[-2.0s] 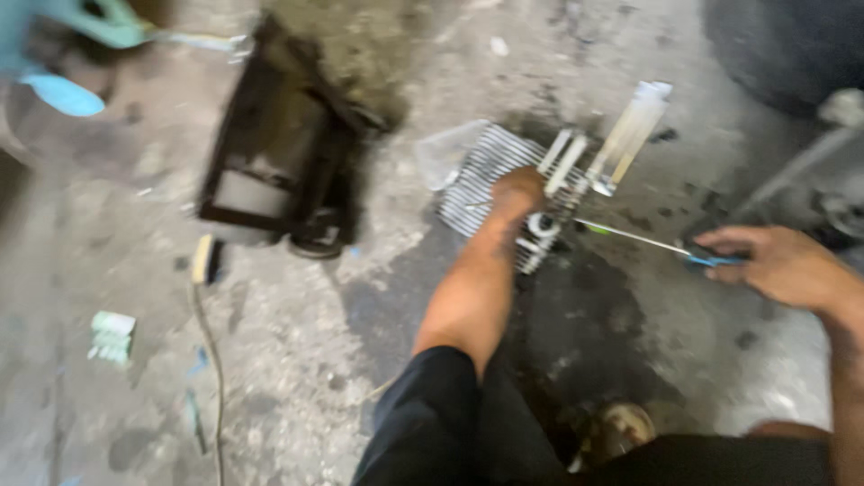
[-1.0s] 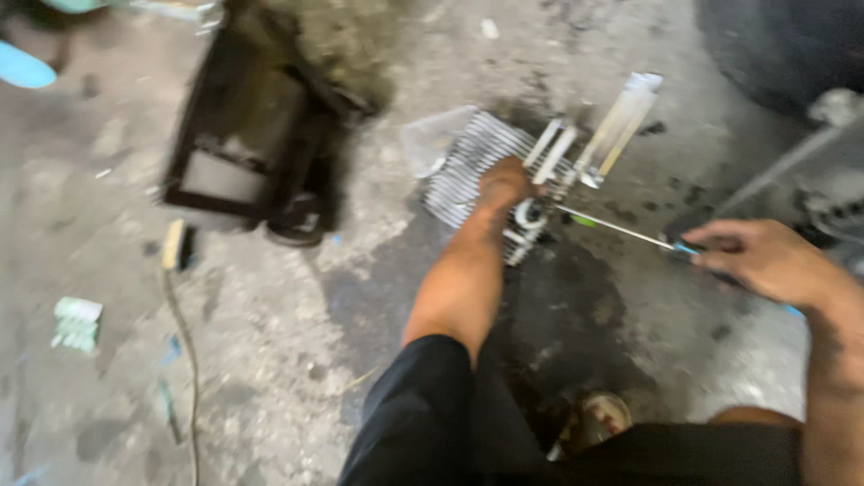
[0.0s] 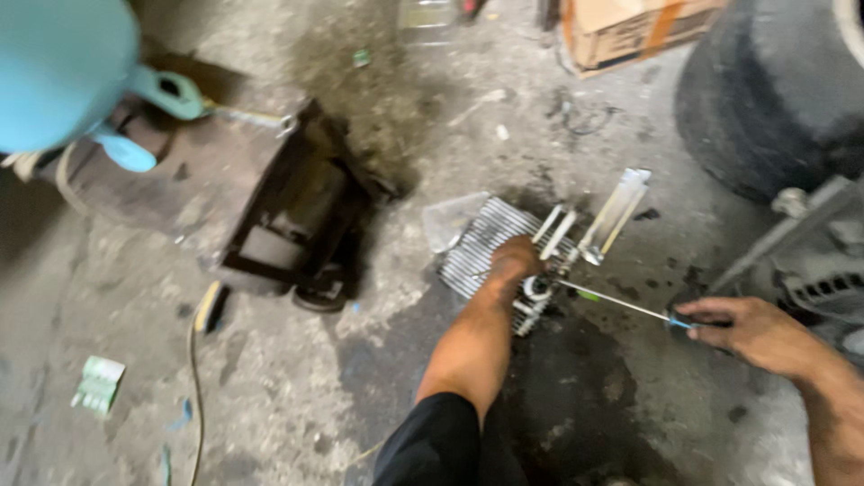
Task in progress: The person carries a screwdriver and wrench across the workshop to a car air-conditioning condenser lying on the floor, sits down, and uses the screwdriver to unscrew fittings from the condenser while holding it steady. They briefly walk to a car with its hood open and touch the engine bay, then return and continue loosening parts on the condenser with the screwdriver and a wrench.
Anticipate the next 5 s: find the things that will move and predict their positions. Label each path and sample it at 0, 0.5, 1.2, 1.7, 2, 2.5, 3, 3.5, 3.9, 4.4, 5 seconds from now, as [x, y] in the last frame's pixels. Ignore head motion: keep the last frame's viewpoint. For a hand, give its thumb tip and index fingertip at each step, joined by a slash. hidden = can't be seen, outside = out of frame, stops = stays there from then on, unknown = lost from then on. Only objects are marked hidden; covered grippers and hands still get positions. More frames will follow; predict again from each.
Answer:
long screwdriver with blue and black handle: [659, 316] [656, 327] [655, 326] [650, 322] [657, 324] [656, 331] [653, 351] [647, 364] [658, 341] [644, 353] [661, 355]
left hand: [552, 268]/[534, 257] [546, 275]/[527, 266] [544, 275]/[525, 266] [544, 275]/[525, 266] [544, 276]/[523, 266] [543, 277]/[524, 265] [548, 278]/[525, 271] [549, 282]/[529, 276] [549, 280]/[532, 275] [551, 279]/[532, 274] [558, 275]/[538, 269]
right hand: [683, 334]/[679, 315] [688, 346]/[679, 328] [683, 346]/[673, 327] [677, 344]/[669, 324] [692, 349]/[681, 332] [693, 355]/[682, 337] [673, 376]/[673, 355] [664, 381]/[660, 378] [672, 352]/[683, 352] [647, 365]/[645, 368] [664, 373]/[654, 351]

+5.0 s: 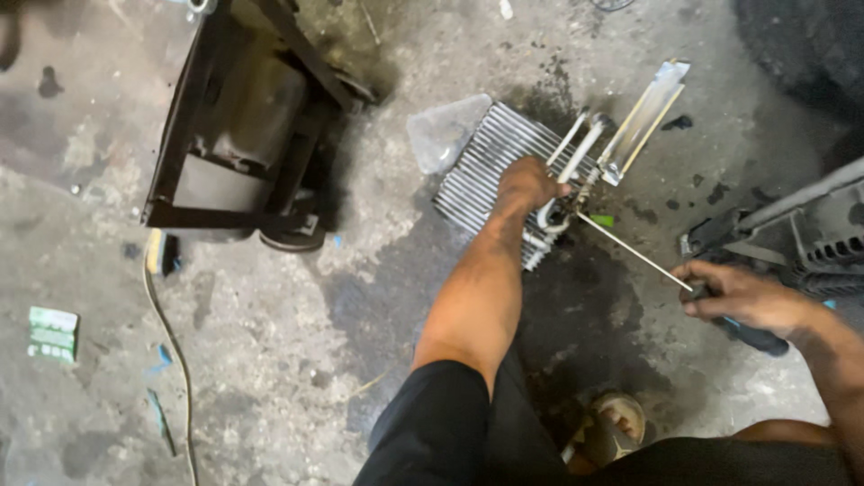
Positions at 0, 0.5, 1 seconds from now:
right hand: [678, 299]/[666, 274] [688, 314]/[673, 274] [693, 310]/[671, 265]

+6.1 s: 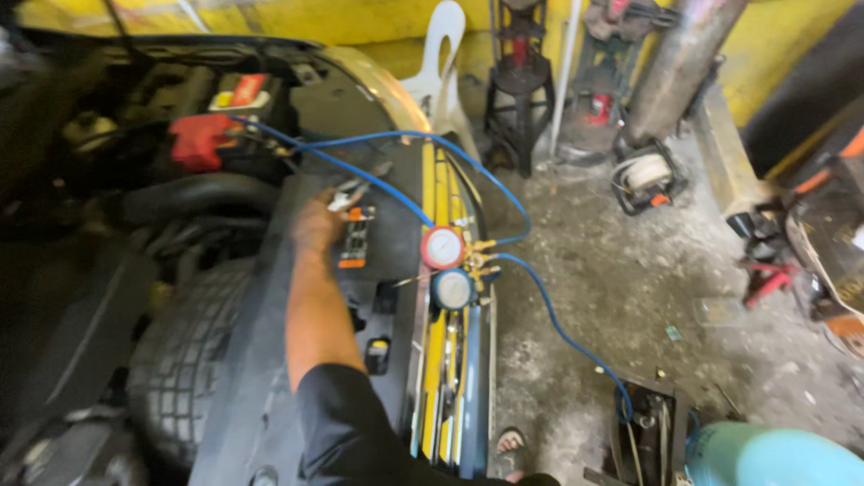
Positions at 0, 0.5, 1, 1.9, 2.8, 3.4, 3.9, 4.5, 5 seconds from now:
pliers with grey handles: [359, 189] hidden hidden hidden hidden outside outside outside outside
small silver combination wrench: [340, 201] hidden hidden outside outside outside stops

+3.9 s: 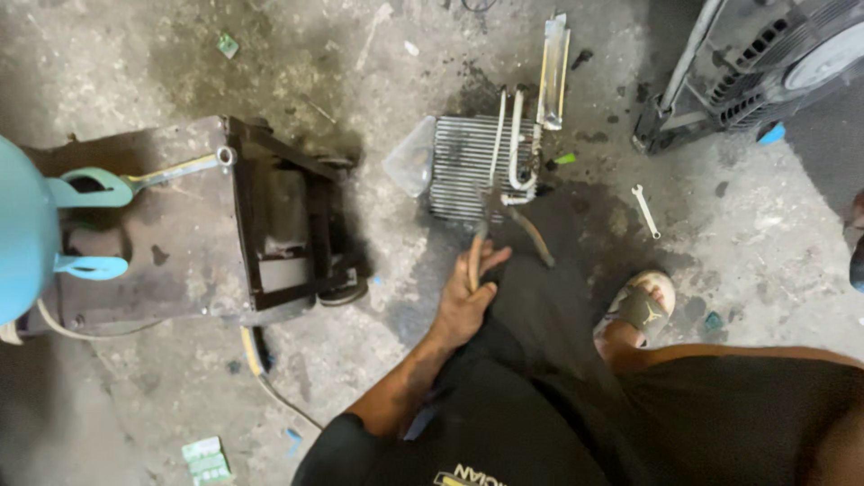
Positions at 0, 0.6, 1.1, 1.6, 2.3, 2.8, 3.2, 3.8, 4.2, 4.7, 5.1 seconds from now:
long screwdriver with blue and black handle: [857, 263] [760, 143] [742, 130] [751, 63] [810, 70] [804, 81] [812, 87] [792, 86] [777, 72] [729, 87] [731, 93]
pliers with grey handles: [497, 223] [521, 182] [600, 223] [486, 194] [491, 200] [492, 189] [492, 187] [490, 154] [493, 117] [503, 113] [500, 111]
left hand: [494, 288]/[486, 244] [513, 248]/[536, 218] [573, 276]/[585, 245] [491, 208]/[497, 181] [501, 198]/[515, 201] [499, 179]/[511, 197] [501, 174]/[514, 194] [505, 132]/[509, 141] [515, 94]/[502, 97] [514, 101]/[521, 94] [517, 130]/[520, 87]
right hand: [831, 180]/[821, 191] [706, 199]/[713, 180] [646, 166]/[683, 160] [701, 74]/[710, 91] [755, 79]/[779, 89] [751, 95]/[771, 103] [757, 95]/[778, 102] [741, 98]/[753, 111] [725, 89]/[740, 95] [689, 107]/[704, 113] [689, 112]/[705, 116]

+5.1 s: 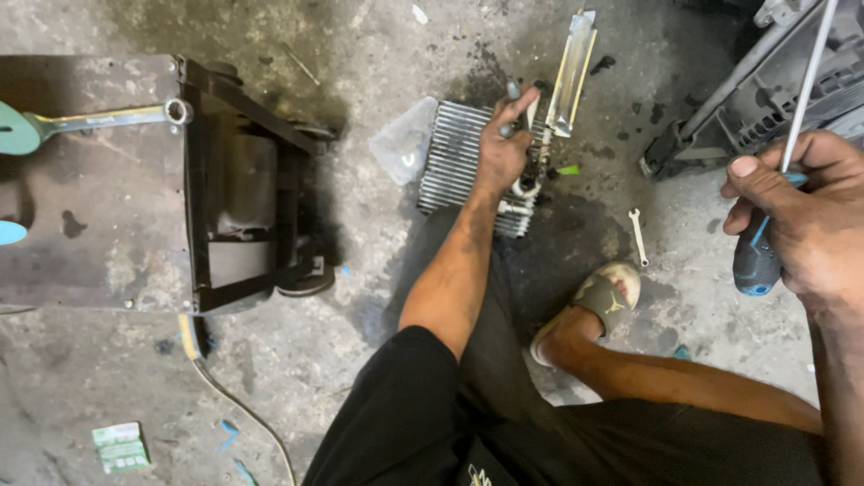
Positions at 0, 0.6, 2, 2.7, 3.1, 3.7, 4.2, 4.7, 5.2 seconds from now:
long screwdriver with blue and black handle: [790, 149] [796, 171] [651, 224] [628, 244] [625, 244] [623, 244] [643, 211] [646, 216] [646, 206]
pliers with grey handles: [512, 111] [525, 127] [501, 110] [511, 130] [519, 131] [518, 130] stops
left hand: [526, 135]/[539, 89] [539, 164]/[552, 111] [507, 109]/[506, 80] [524, 140]/[522, 115] [532, 138]/[530, 116] [531, 139]/[531, 115] [530, 143]/[529, 118] [526, 144]/[525, 117] [523, 146]/[522, 117]
right hand: [737, 160]/[753, 167] [750, 185]/[758, 195] [667, 239]/[676, 207] [663, 287]/[658, 256] [659, 285]/[653, 255] [657, 284]/[651, 255] [681, 211]/[669, 218] [678, 240]/[673, 222] [685, 232]/[665, 206]

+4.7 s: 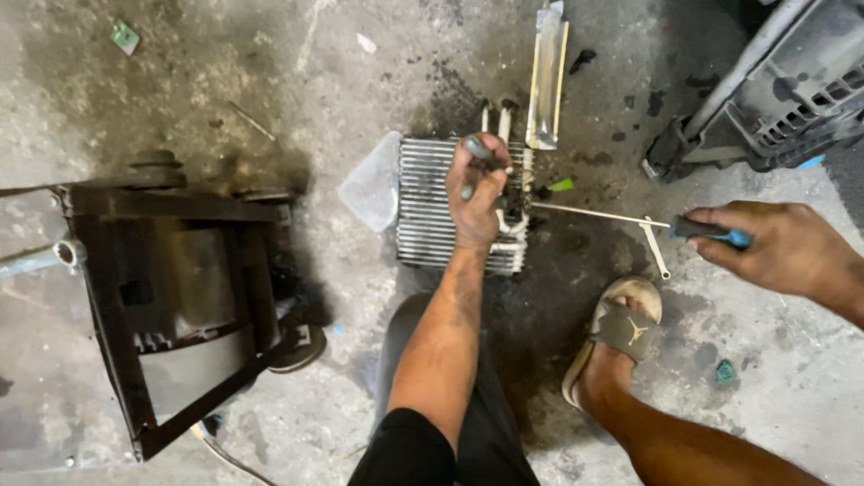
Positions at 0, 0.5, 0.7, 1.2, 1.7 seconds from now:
long screwdriver with blue and black handle: [659, 224] [657, 215] [656, 223] [659, 229] [656, 243]
left hand: [499, 176]/[493, 144] [496, 177]/[490, 143] [494, 177]/[489, 143] [499, 188]/[490, 148] [477, 182]/[472, 146]
right hand: [702, 250]/[693, 228] [710, 242]/[680, 214] [689, 252]/[676, 217] [697, 257]/[673, 219] [690, 282]/[662, 235]

